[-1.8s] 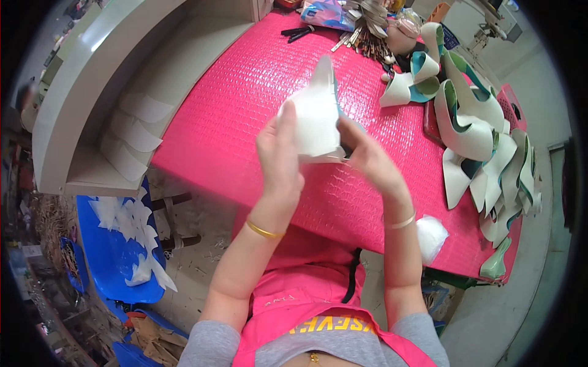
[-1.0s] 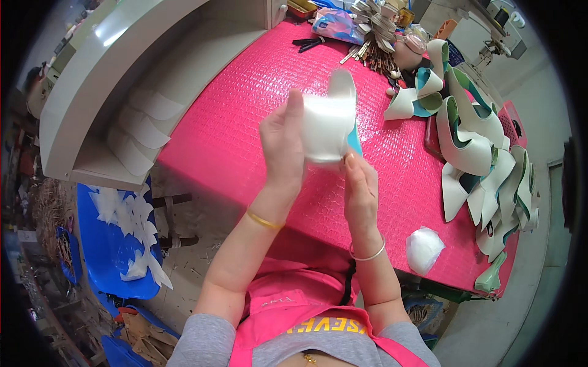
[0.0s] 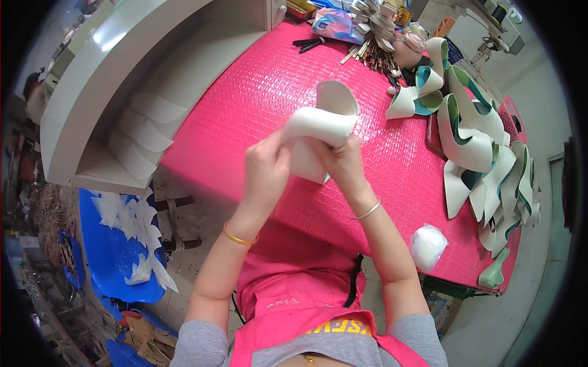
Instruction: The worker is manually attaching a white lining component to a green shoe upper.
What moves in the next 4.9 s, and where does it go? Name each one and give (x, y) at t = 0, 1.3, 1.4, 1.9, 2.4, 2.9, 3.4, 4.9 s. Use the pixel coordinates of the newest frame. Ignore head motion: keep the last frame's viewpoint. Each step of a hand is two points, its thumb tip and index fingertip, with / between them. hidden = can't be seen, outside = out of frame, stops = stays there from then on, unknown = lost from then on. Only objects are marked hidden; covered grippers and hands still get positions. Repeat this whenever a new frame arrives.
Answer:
white and green shoe upper: (322, 127) (322, 130) (335, 146) (344, 138) (327, 137) (335, 132) (332, 135) (340, 175)
left hand: (299, 145)/(293, 136) (296, 75)/(339, 81) (309, 92)/(339, 94) (326, 207)/(333, 205) (318, 166)/(340, 168) (336, 174)/(341, 155) (334, 170)/(344, 148) (327, 227)/(325, 202)
right hand: (307, 140)/(307, 126) (336, 113)/(339, 105) (373, 89)/(365, 89) (387, 114)/(386, 123) (360, 92)/(363, 104) (363, 79)/(363, 92) (354, 82)/(356, 93) (360, 160)/(351, 143)

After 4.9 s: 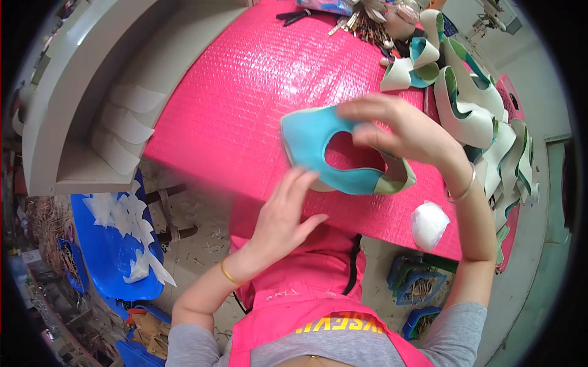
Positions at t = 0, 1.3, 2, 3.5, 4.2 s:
white and green shoe upper: (335, 152) (301, 129) (297, 119) (312, 119) (352, 108)
left hand: (323, 209)/(320, 182) (317, 165)/(312, 162) (317, 152)/(309, 134) (359, 166)/(363, 146) (361, 164)/(363, 145)
right hand: (357, 134)/(345, 117) (353, 158)/(351, 157) (338, 152)/(339, 140) (358, 128)/(349, 119) (374, 127)/(375, 120)

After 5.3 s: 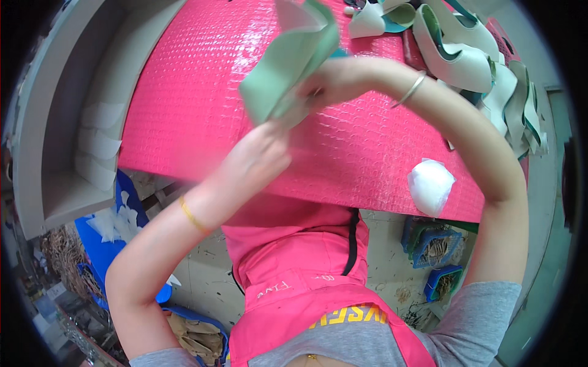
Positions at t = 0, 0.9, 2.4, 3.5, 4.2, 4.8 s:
white and green shoe upper: (289, 66) (263, 82) (282, 92) (288, 84) (304, 82) (310, 75)
left hand: (269, 155)/(266, 152) (257, 166)/(257, 161) (276, 162)/(271, 139) (294, 159)/(287, 132) (314, 146)/(306, 119) (326, 136)/(322, 109)
right hand: (321, 110)/(312, 106) (267, 123)/(262, 116) (288, 113)/(282, 102) (300, 114)/(289, 105) (305, 96)/(292, 92) (324, 89)/(320, 82)

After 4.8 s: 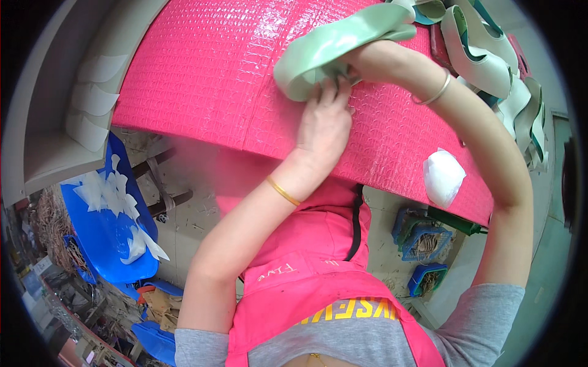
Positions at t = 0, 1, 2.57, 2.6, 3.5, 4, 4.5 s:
white and green shoe upper: (338, 48) (344, 58) (396, 96) (395, 98) (297, 98) (304, 96) (339, 112)
left hand: (347, 112)/(348, 83) (370, 114)/(350, 88) (367, 151)/(368, 135) (365, 155)/(366, 142) (310, 191)/(310, 171) (277, 44)/(261, 51) (344, 91)/(331, 56)
right hand: (349, 65)/(345, 57) (350, 90)/(332, 85) (397, 149)/(394, 137) (400, 153)/(396, 138) (358, 42)/(352, 23) (340, 147)/(338, 141) (363, 90)/(349, 75)

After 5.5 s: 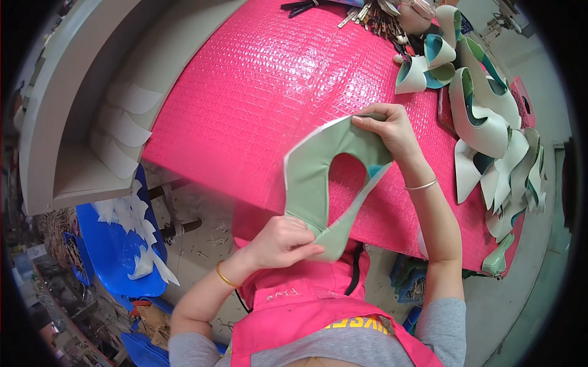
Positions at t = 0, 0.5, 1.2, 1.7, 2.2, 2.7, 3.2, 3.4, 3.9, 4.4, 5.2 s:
white and green shoe upper: (333, 179) (337, 188) (333, 195) (336, 191) (338, 187) (340, 185) (360, 182) (359, 186) (358, 186) (360, 182) (353, 202)
left hand: (323, 254)/(304, 245) (329, 220)/(327, 198) (325, 213)/(325, 184) (325, 194)/(325, 167) (331, 181)/(333, 158) (343, 177)/(346, 154) (363, 214)/(365, 193) (336, 195)/(341, 172) (345, 184)/(349, 162) (359, 177)/(363, 158) (397, 169)/(396, 158)
right hand: (354, 122)/(352, 120) (327, 174)/(321, 159) (312, 164)/(309, 151) (322, 152)/(318, 139) (344, 152)/(343, 136) (351, 143)/(353, 132) (357, 160)/(351, 143) (355, 149)/(356, 137) (357, 146)/(358, 134) (372, 141)/(375, 129) (388, 196)/(385, 180)

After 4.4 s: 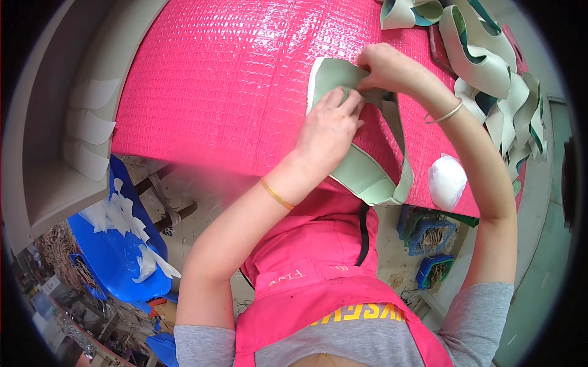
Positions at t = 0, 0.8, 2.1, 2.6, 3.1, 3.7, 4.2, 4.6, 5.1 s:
white and green shoe upper: (358, 130) (354, 153) (356, 141) (360, 139) (366, 136) (366, 137) (354, 144) stops
left hand: (357, 124)/(359, 102) (398, 111)/(394, 100) (346, 141)/(348, 116) (352, 135)/(356, 111) (362, 140)/(368, 115) (371, 138)/(379, 110) (364, 138)/(377, 117) (364, 140)/(380, 114) (338, 121)/(342, 92)
right hand: (365, 84)/(367, 71) (394, 142)/(388, 124) (367, 98)/(376, 93) (377, 108)/(388, 104) (384, 111)/(392, 103) (396, 119)/(404, 98) (398, 165)/(384, 134) (401, 181)/(380, 154) (355, 144)/(348, 102)

